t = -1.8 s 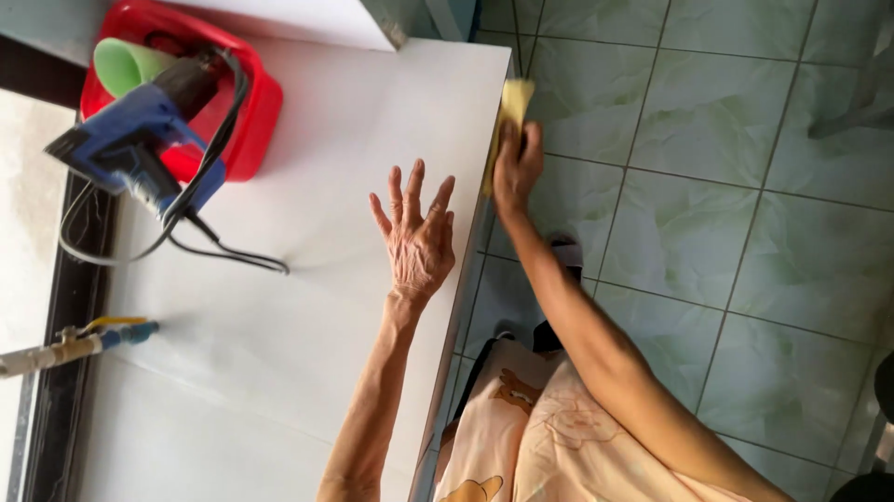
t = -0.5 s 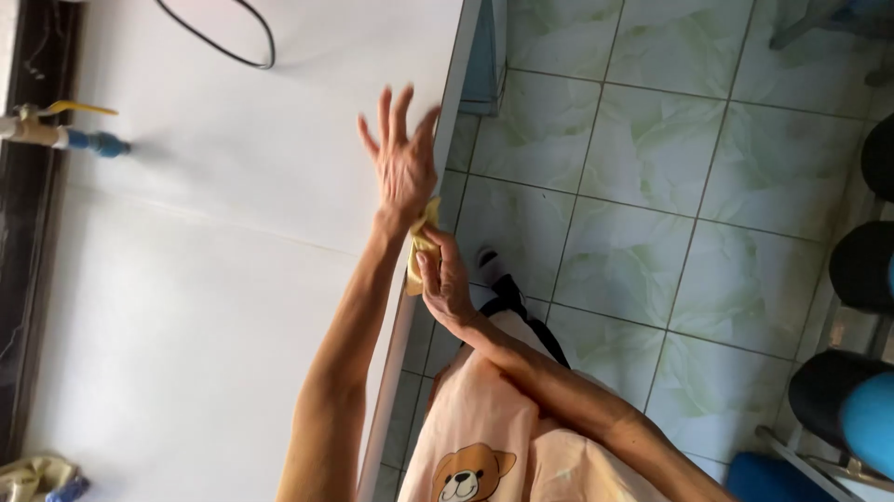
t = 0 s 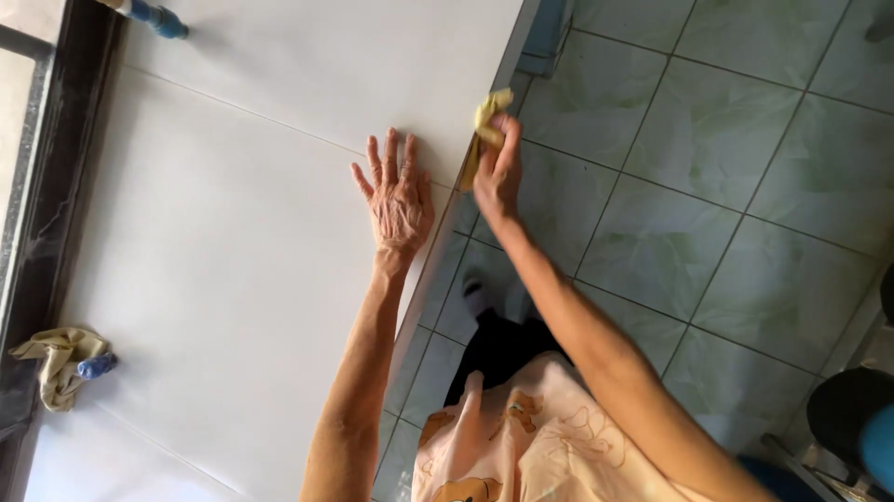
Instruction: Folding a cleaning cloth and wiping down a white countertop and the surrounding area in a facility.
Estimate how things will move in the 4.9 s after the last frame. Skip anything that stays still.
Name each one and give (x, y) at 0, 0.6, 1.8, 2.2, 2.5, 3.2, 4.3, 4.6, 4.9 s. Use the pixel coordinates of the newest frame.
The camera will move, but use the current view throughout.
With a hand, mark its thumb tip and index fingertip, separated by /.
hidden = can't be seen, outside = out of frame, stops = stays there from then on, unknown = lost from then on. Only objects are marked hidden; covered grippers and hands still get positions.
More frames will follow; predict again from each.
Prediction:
yellow cleaning cloth: (483, 131) (450, 211) (401, 322) (424, 343) (514, 307) (656, 94) outside outside outside
left hand: (422, 174)/(409, 135) (405, 213)/(413, 184) (371, 322)/(381, 309) (395, 315)/(404, 299) (437, 288)/(443, 274) (626, 67)/(632, 37) outside outside outside
right hand: (495, 148)/(492, 120) (452, 211)/(450, 197) (408, 328)/(408, 313) (430, 341)/(424, 327) (550, 286)/(517, 272) (700, 61)/(687, 35) outside outside outside

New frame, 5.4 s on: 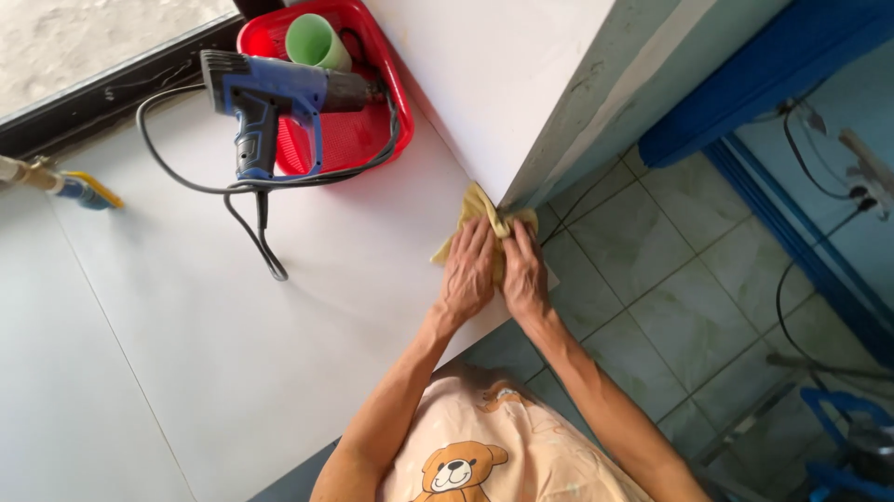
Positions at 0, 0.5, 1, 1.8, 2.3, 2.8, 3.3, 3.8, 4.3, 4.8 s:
yellow cleaning cloth: (483, 223) (439, 210) (429, 152) (541, 292) (501, 197) outside outside outside outside outside
left hand: (488, 262)/(492, 222) (458, 242)/(454, 209) (457, 190)/(454, 162) (509, 299)/(518, 262) (481, 215)/(479, 158) (594, 59)/outside (647, 3)/outside outside (585, 2)/outside outside
right hand: (511, 250)/(507, 229) (459, 255)/(465, 218) (454, 201)/(452, 169) (569, 275)/(551, 254) (522, 198)/(518, 175) (575, 63)/(602, 25) outside (618, 2)/outside (565, 43)/(577, 17) (611, 46)/(616, 16)

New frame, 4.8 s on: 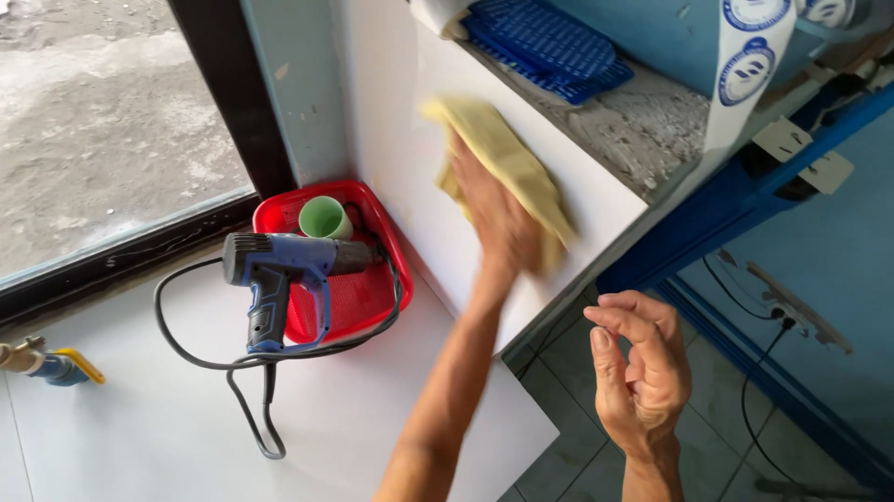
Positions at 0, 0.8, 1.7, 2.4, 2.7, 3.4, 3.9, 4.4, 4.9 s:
yellow cleaning cloth: (506, 167) (418, 70) (356, 138) (434, 280) (385, 199) (527, 281) (517, 305) (503, 333) (508, 338)
left hand: (512, 169)/(468, 127) (410, 48)/(379, 3) (345, 134)/(327, 116) (461, 301)/(440, 272) (384, 198)/(369, 184) (551, 320)/(527, 265) (544, 345)/(538, 308) (520, 364)/(521, 347) (525, 368)/(526, 346)
right hand: (597, 329)/(599, 310) (460, 266)/(449, 253) (388, 310)/(372, 304) (432, 351)/(418, 346) (474, 379)/(461, 375) (585, 405)/(581, 402) (553, 416)/(546, 409) (546, 421)/(540, 415) (539, 414)/(531, 409)

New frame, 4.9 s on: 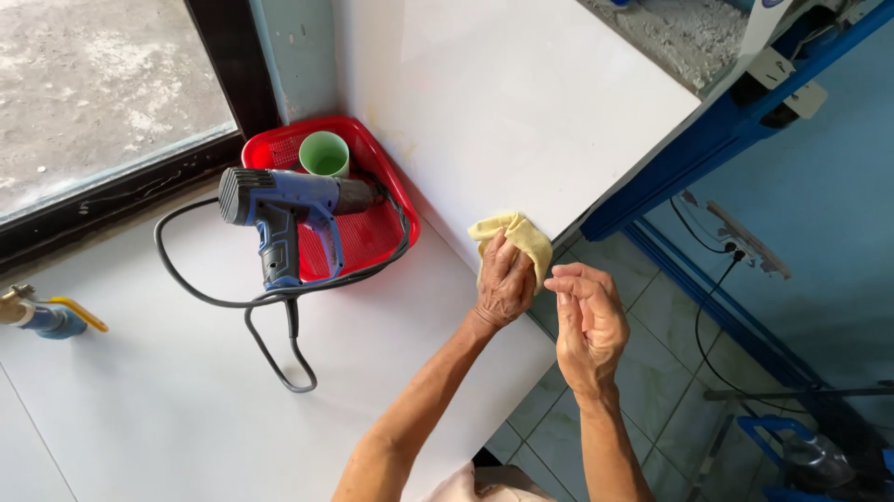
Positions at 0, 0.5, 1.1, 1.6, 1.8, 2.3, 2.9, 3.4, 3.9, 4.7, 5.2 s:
yellow cleaning cloth: (515, 238) (562, 172) (591, 116) (594, 99) (587, 117) (560, 155) (521, 204) (580, 116) (501, 243) (505, 217) (506, 221)
left hand: (532, 265)/(534, 243) (585, 218)/(589, 195) (645, 179)/(654, 131) (638, 171)/(656, 126) (636, 182)/(646, 142) (606, 212)/(609, 173) (559, 245)/(558, 218) (635, 184)/(641, 138) (531, 279)/(530, 250) (521, 228)/(529, 206) (518, 227)/(528, 211)
right hand: (560, 287)/(553, 282) (577, 266)/(578, 248) (640, 154)/(662, 140) (657, 131)/(670, 147) (649, 142)/(660, 164) (612, 174)/(622, 186) (554, 221)/(566, 227) (640, 142)/(658, 160) (532, 254)/(544, 261) (528, 260)/(522, 253) (545, 255)/(540, 253)

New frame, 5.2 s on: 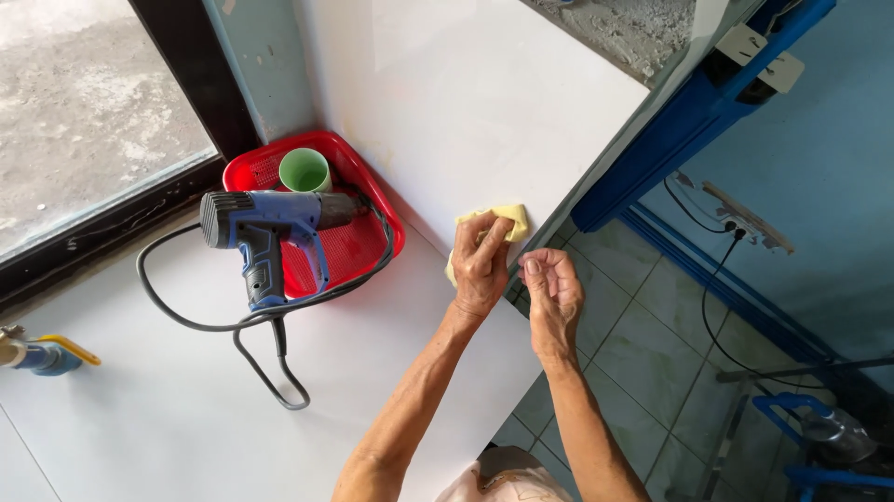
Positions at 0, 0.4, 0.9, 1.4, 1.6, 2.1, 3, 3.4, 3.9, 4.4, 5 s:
yellow cleaning cloth: (492, 229) (554, 160) (539, 185) (507, 237) (478, 275) (442, 255) (412, 216) (430, 198) (462, 284) (443, 304) (431, 328)
left hand: (505, 234)/(512, 217) (577, 174)/(586, 152) (569, 200)/(580, 181) (515, 251)/(521, 235) (477, 283)/(473, 274) (466, 272)/(444, 247) (431, 227)/(416, 207) (452, 219)/(432, 194) (480, 324)/(488, 292) (463, 316)/(442, 283) (309, 306)/(302, 296)
right hand: (533, 260)/(529, 258) (557, 263)/(553, 260) (559, 266)/(558, 265) (553, 279)/(553, 276) (531, 285)/(531, 282) (499, 293)/(500, 292) (514, 281)/(513, 280) (526, 287)/(524, 283) (499, 289)/(501, 285) (474, 325)/(478, 316) (406, 363)/(412, 328)

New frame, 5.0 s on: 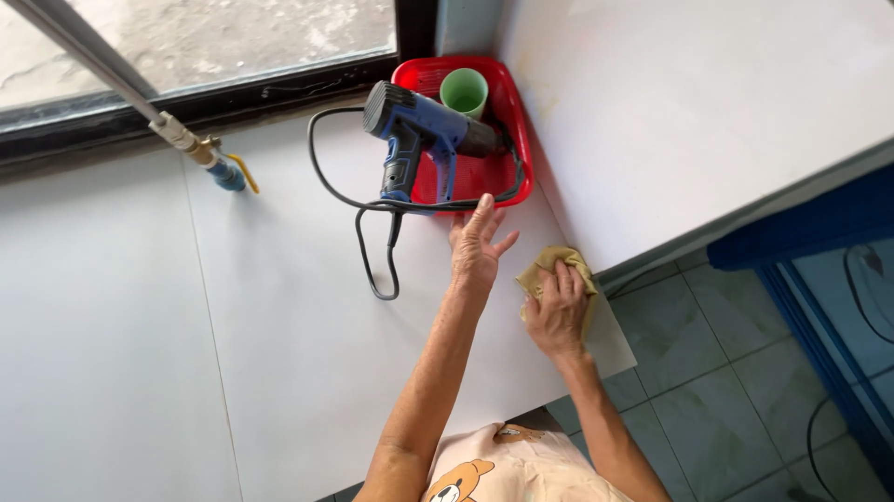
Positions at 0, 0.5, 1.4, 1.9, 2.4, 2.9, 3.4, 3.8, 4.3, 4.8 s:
yellow cleaning cloth: (559, 276) (522, 298) (522, 298) (522, 298) (532, 279) (487, 275) (272, 96) (314, 176) (235, 126) (238, 149)
red plastic basket with heat gun and green cup: (462, 134) (442, 136) (251, 301) (133, 309) stops
left hand: (486, 203)/(466, 198) (403, 217)/(383, 203) (192, 426)/(170, 401) (252, 358)/(244, 343) (519, 279)/(503, 258) (448, 235)/(450, 234) (166, 82)/(166, 69) (288, 179)/(262, 161) (234, 141)/(204, 120) (258, 159)/(223, 132)
right hand: (531, 294)/(549, 266) (498, 184)/(506, 170) (305, 358)/(317, 323) (232, 342)/(235, 312) (539, 278)/(545, 256) (497, 256)/(501, 247) (335, 83)/(329, 87) (322, 170)/(317, 142) (223, 127)/(212, 107) (250, 145)/(239, 131)

